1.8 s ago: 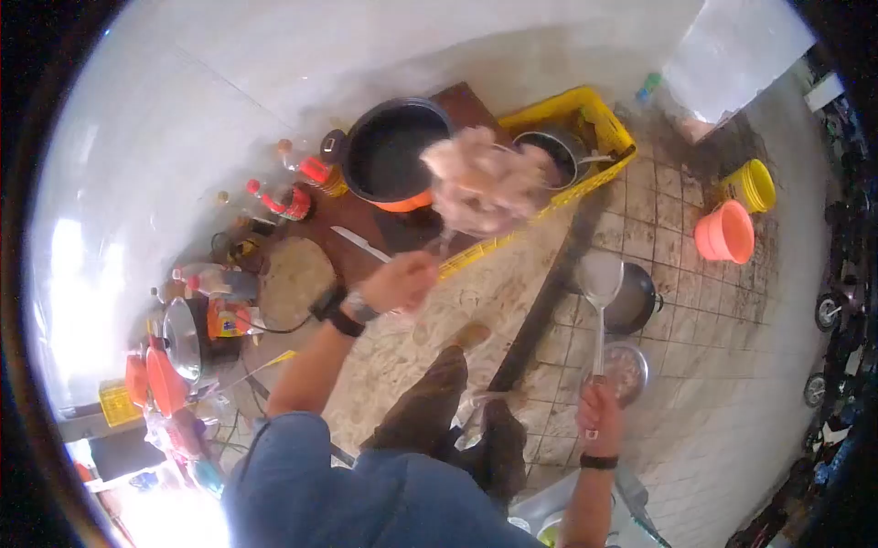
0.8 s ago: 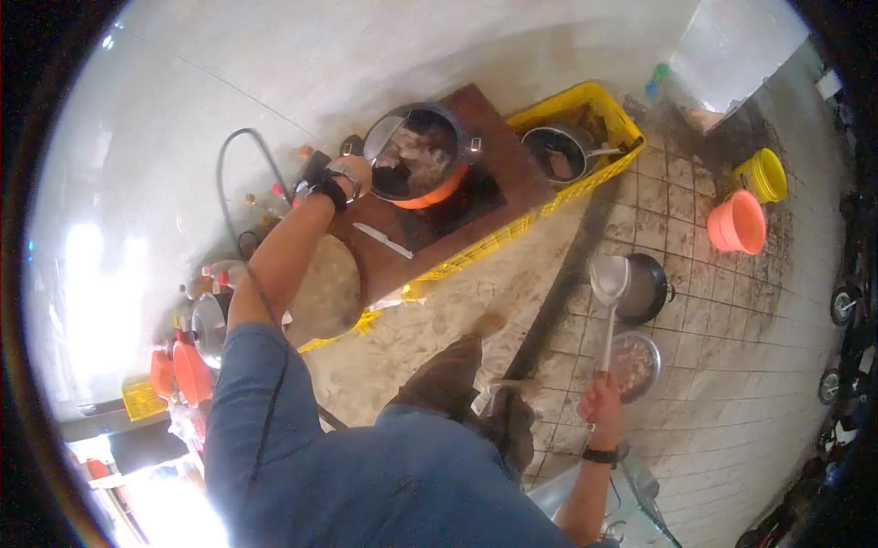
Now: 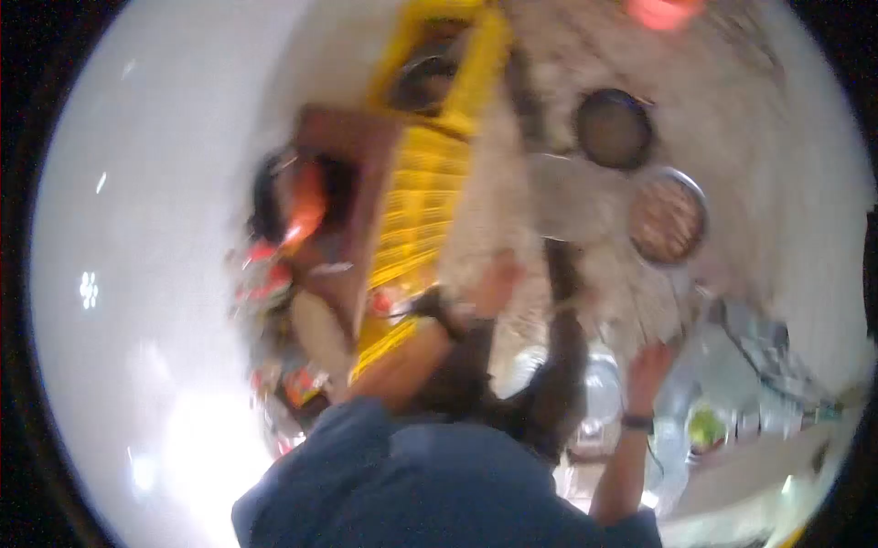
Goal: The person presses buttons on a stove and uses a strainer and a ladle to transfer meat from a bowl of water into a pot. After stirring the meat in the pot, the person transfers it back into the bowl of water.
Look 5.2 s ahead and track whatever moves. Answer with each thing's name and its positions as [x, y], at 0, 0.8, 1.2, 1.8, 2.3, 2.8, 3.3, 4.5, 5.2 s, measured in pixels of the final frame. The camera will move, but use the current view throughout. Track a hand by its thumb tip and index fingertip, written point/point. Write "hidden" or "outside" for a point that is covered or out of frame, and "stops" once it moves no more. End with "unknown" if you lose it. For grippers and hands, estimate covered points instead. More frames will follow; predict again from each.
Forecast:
wire mesh strainer: [565, 196] [456, 124] [458, 142] [443, 153] [443, 152] [462, 148] [468, 150] [547, 189] [649, 244]
long-handled metal ladle (spatula): hidden [502, 106] [488, 120] [463, 134] [463, 132] [487, 125] [494, 127] [596, 185] [677, 261]
left hand: [516, 275]/[514, 279] [401, 200]/[404, 200] [353, 178]/[339, 172] [328, 249]/[313, 250] [330, 245]/[320, 245] [331, 247]/[321, 249] [340, 196]/[325, 193] [452, 393]/[451, 387] [625, 278]/[626, 282]
right hand: [632, 353]/[634, 349] [469, 216]/[484, 212] [467, 222]/[479, 221] [458, 224]/[469, 226] [458, 224]/[467, 227] [479, 227]/[489, 227] [480, 229]/[489, 231] [531, 258]/[534, 262] [621, 280]/[621, 282]

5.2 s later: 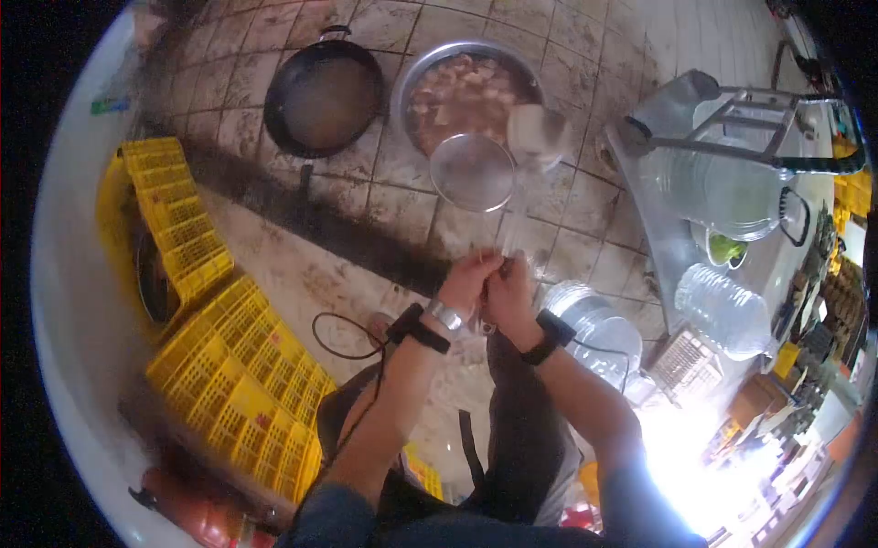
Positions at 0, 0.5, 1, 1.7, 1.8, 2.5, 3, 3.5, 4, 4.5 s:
wire mesh strainer: [473, 173] [451, 77] [440, 86] [462, 120] [460, 120] [465, 119] [457, 121] [455, 110] [454, 119] [489, 116]
long-handled metal ladle (spatula): [535, 148] [534, 109] [541, 117] [493, 163] [491, 157] [486, 151] [528, 107] [488, 121] [470, 136] [502, 118]
left hand: [493, 253]/[502, 251] [426, 106]/[416, 102] [404, 117]/[400, 116] [444, 165]/[444, 159] [445, 164]/[443, 158] [460, 162]/[457, 173] [443, 165]/[439, 174] [447, 160]/[441, 154] [462, 163]/[463, 169] [485, 165]/[482, 175]
right hand: [489, 264]/[494, 263] [545, 137]/[546, 130] [543, 153]/[545, 147] [483, 184]/[482, 180] [474, 185]/[476, 178] [486, 196]/[492, 169] [526, 144]/[528, 139] [500, 169]/[501, 160] [471, 200]/[484, 170] [502, 212]/[512, 178]

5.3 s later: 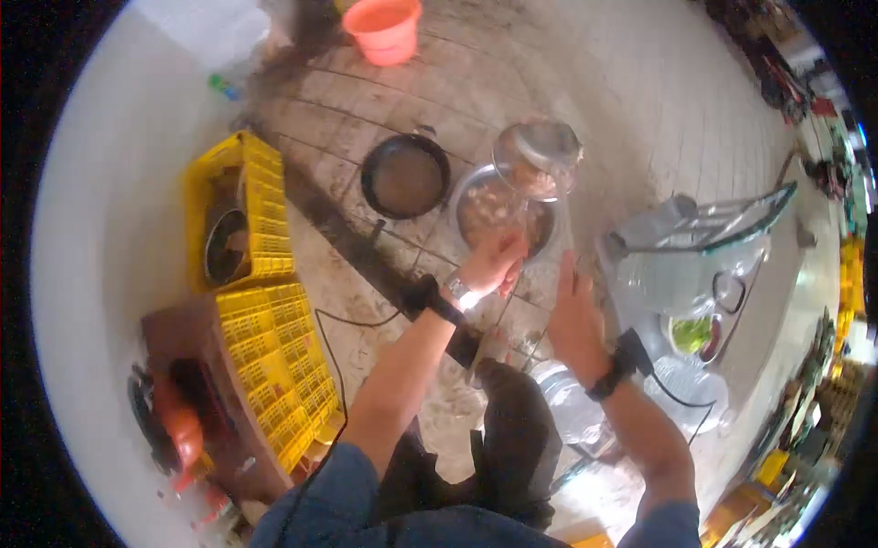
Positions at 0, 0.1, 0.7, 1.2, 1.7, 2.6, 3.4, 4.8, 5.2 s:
wire mesh strainer: [534, 162] [503, 128] [112, 448] [148, 456] [129, 464] [492, 177] [480, 212] [484, 213] [494, 220]
long-handled metal ladle (spatula): [554, 159] [528, 127] [102, 443] [133, 451] [113, 424] [546, 202] [532, 257] [503, 254] [501, 236]
left hand: [527, 240]/[521, 257] [500, 242]/[496, 263] [161, 498]/[171, 498] [177, 487]/[186, 493] [167, 505]/[166, 503] [470, 193]/[465, 191] [455, 234]/[448, 232] [470, 235]/[468, 231] [490, 246]/[483, 242]
right hand: [566, 307]/[574, 255] [564, 326]/[572, 257] [181, 509]/[140, 481] [172, 481]/[152, 455] [152, 466]/[140, 442] [555, 228]/[556, 220] [536, 276]/[535, 277] [487, 273]/[489, 273] [476, 265]/[488, 257]

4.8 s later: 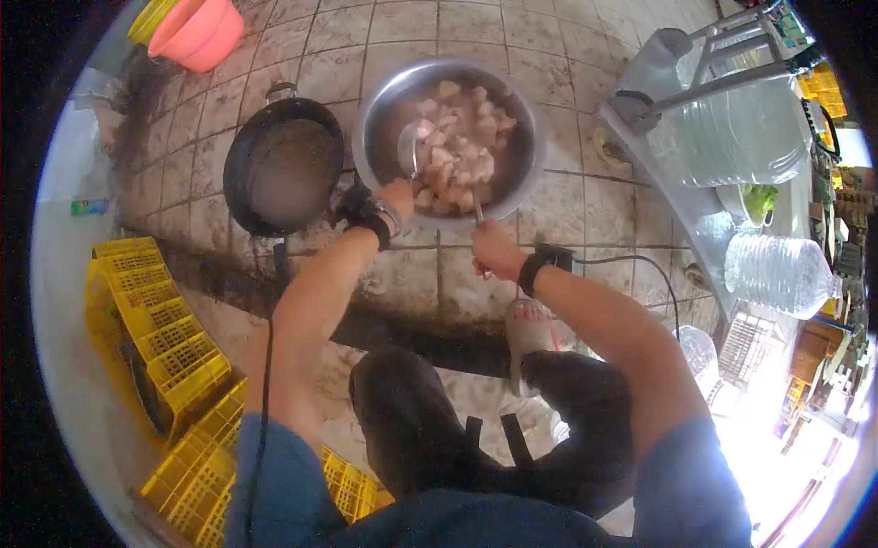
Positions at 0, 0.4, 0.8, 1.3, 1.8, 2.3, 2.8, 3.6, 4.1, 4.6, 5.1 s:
wire mesh strainer: [412, 148] [433, 149] [432, 142] [460, 116] [461, 104] outside hidden hidden hidden hidden [168, 366]
long-handled metal ladle (spatula): [476, 196] [457, 166] [455, 159] [526, 101] [541, 115] [612, 12] hidden hidden hidden hidden [689, 111]
left hand: [406, 193]/[401, 190] [447, 194]/[434, 193] [440, 183]/[433, 189] [453, 169]/[446, 182] [449, 159]/[442, 177] outside/[433, 25] unknown
right hand: [466, 240]/[469, 239] [441, 237]/[454, 214] [463, 235]/[469, 194] [550, 181]/[555, 150] [551, 191]/[559, 164] [664, 164]/[640, 123] unknown

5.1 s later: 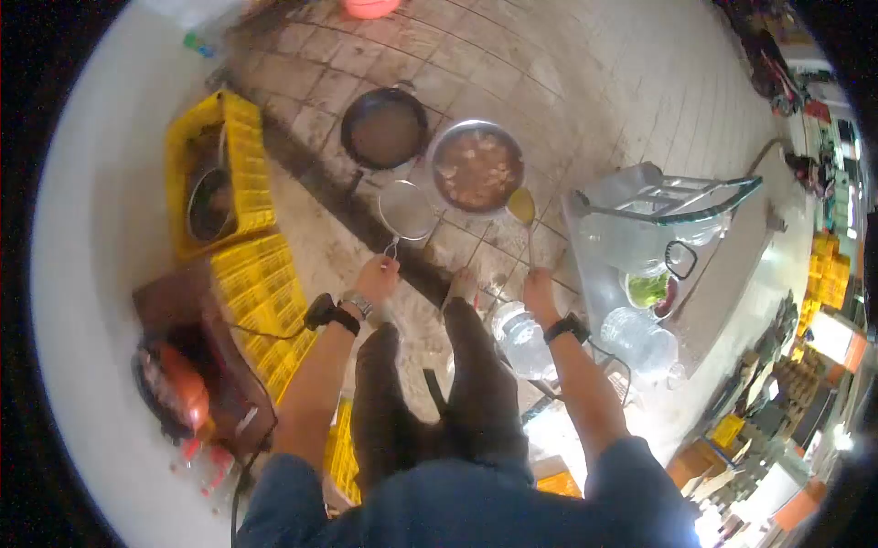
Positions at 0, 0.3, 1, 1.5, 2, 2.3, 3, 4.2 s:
wire mesh strainer: [407, 210] [459, 148] [459, 153] [462, 148] [457, 166] [457, 174] [474, 174] [513, 126]
long-handled metal ladle (spatula): [524, 216] [522, 167] [517, 182] [500, 196] [485, 212] [470, 206] [480, 189] [570, 168]
left hand: [392, 261]/[388, 262] [436, 173]/[427, 176] [420, 156]/[416, 155] [430, 157]/[430, 152] [430, 172]/[427, 168] [430, 196]/[426, 196] [462, 196]/[460, 202] [479, 183]/[474, 200]
right hand: [527, 276]/[531, 272] [528, 207]/[531, 196] [530, 201]/[532, 197] [512, 222]/[511, 223] [488, 233]/[490, 235] [462, 223]/[462, 222] [468, 215]/[474, 203] [552, 246]/[563, 229]

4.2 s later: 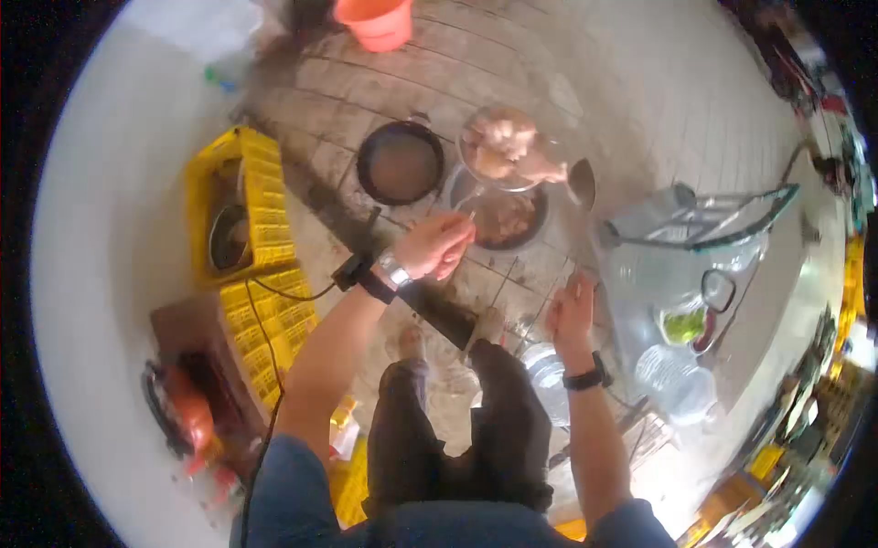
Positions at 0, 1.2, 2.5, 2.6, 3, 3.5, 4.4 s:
wire mesh strainer: [502, 148] [159, 452] [467, 188] [485, 175] [493, 178] [483, 206] [488, 214]
long-handled metal ladle (spatula): [582, 195] [202, 334] [534, 207] [528, 196] [532, 203] [528, 231] [499, 234]
left hand: [466, 219]/[462, 238] [186, 472]/[193, 476] [446, 216]/[441, 218] [463, 199]/[455, 199] [469, 182]/[464, 181] [451, 217]/[445, 216] [474, 239]/[471, 245]
right hand: [564, 289]/[577, 267] [267, 422]/[267, 377] [540, 246]/[542, 233] [535, 224]/[537, 213] [541, 215]/[541, 212] [547, 257]/[544, 253] [488, 262]/[494, 252]

